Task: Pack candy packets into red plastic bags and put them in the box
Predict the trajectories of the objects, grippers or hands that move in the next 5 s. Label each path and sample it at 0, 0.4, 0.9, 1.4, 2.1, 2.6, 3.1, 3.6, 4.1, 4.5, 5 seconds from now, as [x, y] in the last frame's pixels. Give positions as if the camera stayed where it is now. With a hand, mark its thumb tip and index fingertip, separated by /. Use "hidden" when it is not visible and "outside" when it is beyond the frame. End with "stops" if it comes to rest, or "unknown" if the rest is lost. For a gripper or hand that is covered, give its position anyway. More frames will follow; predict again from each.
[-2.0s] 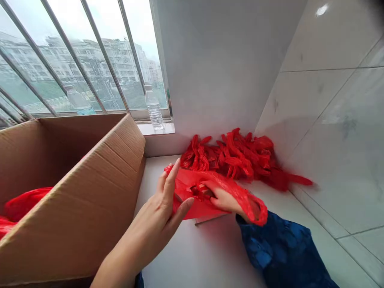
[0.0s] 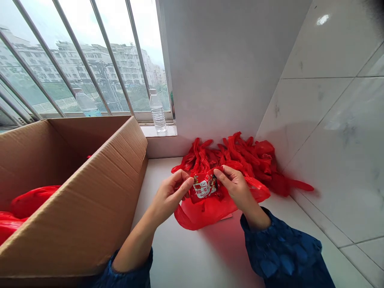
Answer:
red plastic bag: [209, 210] [208, 211] [210, 211] [211, 214] [208, 212] [210, 210] [210, 209] [210, 209] [205, 202] [211, 203] [211, 207]
red candy packet with cartoon couple: [204, 186] [206, 186] [208, 178] [209, 181] [208, 179] [208, 178] [207, 175] [206, 174] [214, 182] hidden hidden
left hand: [194, 180]/[189, 189] [191, 175]/[185, 189] [200, 187]/[192, 197] [199, 190]/[190, 202] [194, 183]/[188, 198] [191, 180]/[186, 195] [192, 178]/[188, 194] [192, 177]/[187, 193] [185, 175]/[188, 170] [195, 210]/[192, 175] [193, 212]/[192, 176]
right hand: [215, 170]/[222, 182] [220, 168]/[225, 181] [223, 165]/[228, 181] [225, 169]/[225, 183] [222, 172]/[229, 185] [224, 169]/[228, 184] [224, 165]/[223, 178] [224, 165]/[216, 173] [219, 183]/[219, 177] [226, 190]/[220, 193] [197, 200]/[196, 205]

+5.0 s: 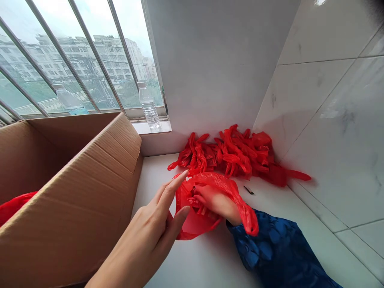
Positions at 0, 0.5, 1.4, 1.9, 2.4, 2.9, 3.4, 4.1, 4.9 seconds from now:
red plastic bag: [207, 204] [208, 197] [210, 207] [208, 207] [207, 207] [205, 208] [202, 211] [206, 207] [206, 209]
left hand: [186, 212]/[185, 174] [185, 203]/[186, 170] [192, 186]/[186, 197] [189, 185]/[186, 197] [192, 184]/[188, 201] [188, 181]/[189, 199] [188, 180]/[188, 195] [191, 183]/[186, 192] [192, 182]/[185, 196]

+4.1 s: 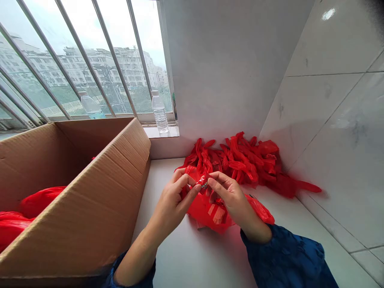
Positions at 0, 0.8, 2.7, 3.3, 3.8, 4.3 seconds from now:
red candy packet with white label: hidden hidden hidden hidden [215, 192] [208, 196]
left hand: [199, 186]/[195, 195] [200, 185]/[193, 199] [206, 204]/[207, 178] [207, 205]/[206, 179] [201, 197]/[201, 174] [203, 193]/[198, 205]
right hand: [208, 181]/[204, 182] [209, 182]/[199, 174] unknown

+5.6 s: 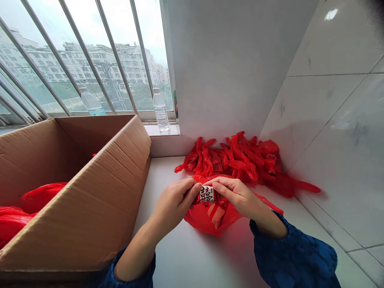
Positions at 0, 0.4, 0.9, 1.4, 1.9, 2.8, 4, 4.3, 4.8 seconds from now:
red candy packet with white label: [206, 194] [208, 191] [208, 190] [209, 190] [208, 180] stops
right hand: [214, 185]/[202, 189] [216, 183]/[203, 182] [213, 183]/[207, 184] [211, 182]/[212, 190] [219, 173]/[212, 171] [216, 175]/[213, 167] [215, 177]/[211, 172] stops

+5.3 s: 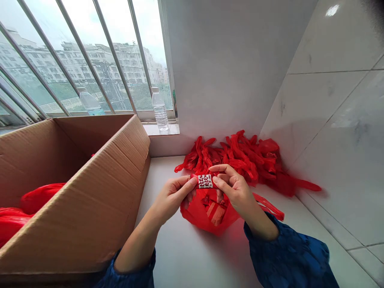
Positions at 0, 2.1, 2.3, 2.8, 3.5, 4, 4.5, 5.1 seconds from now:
red plastic bag: [211, 211] [212, 203] [210, 209] [211, 210] [212, 210] [213, 208] [212, 213] [213, 210]
small shiny red wrapped candy: hidden [218, 193] [211, 197] [210, 192] [210, 190] [207, 188] [208, 196] [209, 183]
left hand: [199, 178]/[193, 197] [203, 201]/[200, 176] [202, 197]/[201, 190] [201, 192]/[196, 203] [200, 191]/[198, 200] [199, 188]/[198, 197] [204, 193]/[200, 201] [203, 188]/[198, 196]
right hand: [214, 176]/[210, 173] [220, 198]/[218, 194] [215, 202]/[211, 199] [209, 204]/[207, 185] [209, 198]/[208, 194] [215, 187]/[214, 192] [208, 200]/[210, 202] [213, 179]/[216, 187]

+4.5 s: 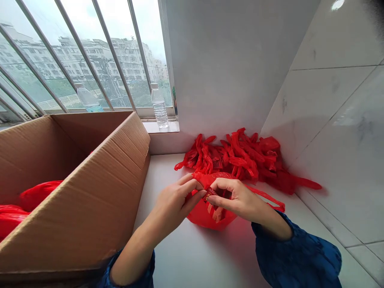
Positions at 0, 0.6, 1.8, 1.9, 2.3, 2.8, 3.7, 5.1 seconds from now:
red plastic bag: [212, 211] [213, 208] [215, 199] [217, 198] [228, 193] [234, 218] [221, 212] [210, 199]
small shiny red wrapped candy: [208, 194] [209, 181] hidden hidden hidden hidden hidden hidden
left hand: [204, 191]/[200, 199] [203, 186]/[198, 194] [193, 192]/[197, 182] [188, 192]/[197, 174] [165, 175]/[158, 159] [208, 161]/[207, 152] [210, 183]/[215, 172] [203, 180]/[197, 156]
right hand: [208, 198]/[210, 200] [214, 176]/[217, 185] [252, 194]/[251, 181] [261, 198]/[263, 193] [295, 181]/[300, 191] [243, 185]/[240, 154] [225, 189]/[224, 187] unknown

